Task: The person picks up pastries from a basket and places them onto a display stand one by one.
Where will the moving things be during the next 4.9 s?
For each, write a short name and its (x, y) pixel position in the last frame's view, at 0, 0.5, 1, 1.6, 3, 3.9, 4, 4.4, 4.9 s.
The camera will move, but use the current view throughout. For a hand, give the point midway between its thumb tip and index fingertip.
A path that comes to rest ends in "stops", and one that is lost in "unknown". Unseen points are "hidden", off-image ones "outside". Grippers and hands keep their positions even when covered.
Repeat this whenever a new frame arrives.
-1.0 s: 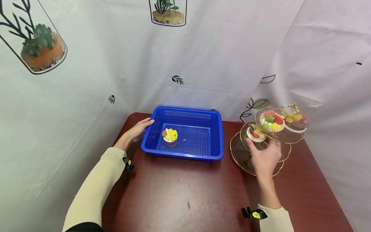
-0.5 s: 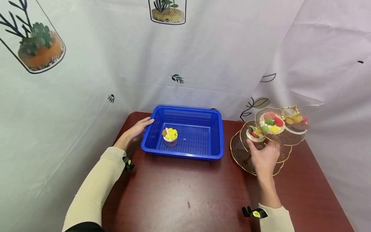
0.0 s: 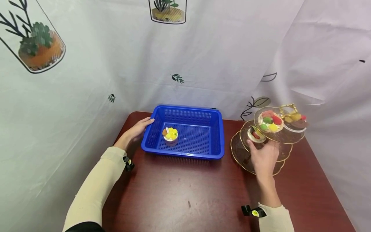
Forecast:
small cake with yellow fruit topping: (170, 135) (170, 135) (170, 135) (170, 135) (170, 135) (170, 133) (171, 131) (186, 122) (215, 120)
right hand: (259, 136) (259, 139) (255, 150) (212, 140) (166, 135) (168, 134) (168, 133) (183, 124) (214, 122)

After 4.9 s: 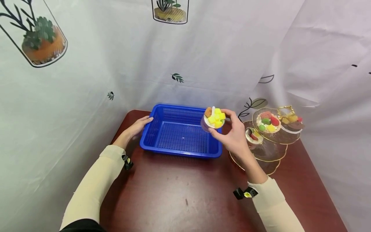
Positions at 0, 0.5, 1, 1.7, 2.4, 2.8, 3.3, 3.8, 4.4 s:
small cake with yellow fruit topping: (214, 119) (234, 135) (248, 148) (266, 154) (276, 150) (277, 145) (276, 144) (276, 147) (276, 148)
right hand: (213, 121) (234, 138) (249, 151) (269, 158) (279, 153) (279, 147) (276, 144) (276, 147) (281, 160)

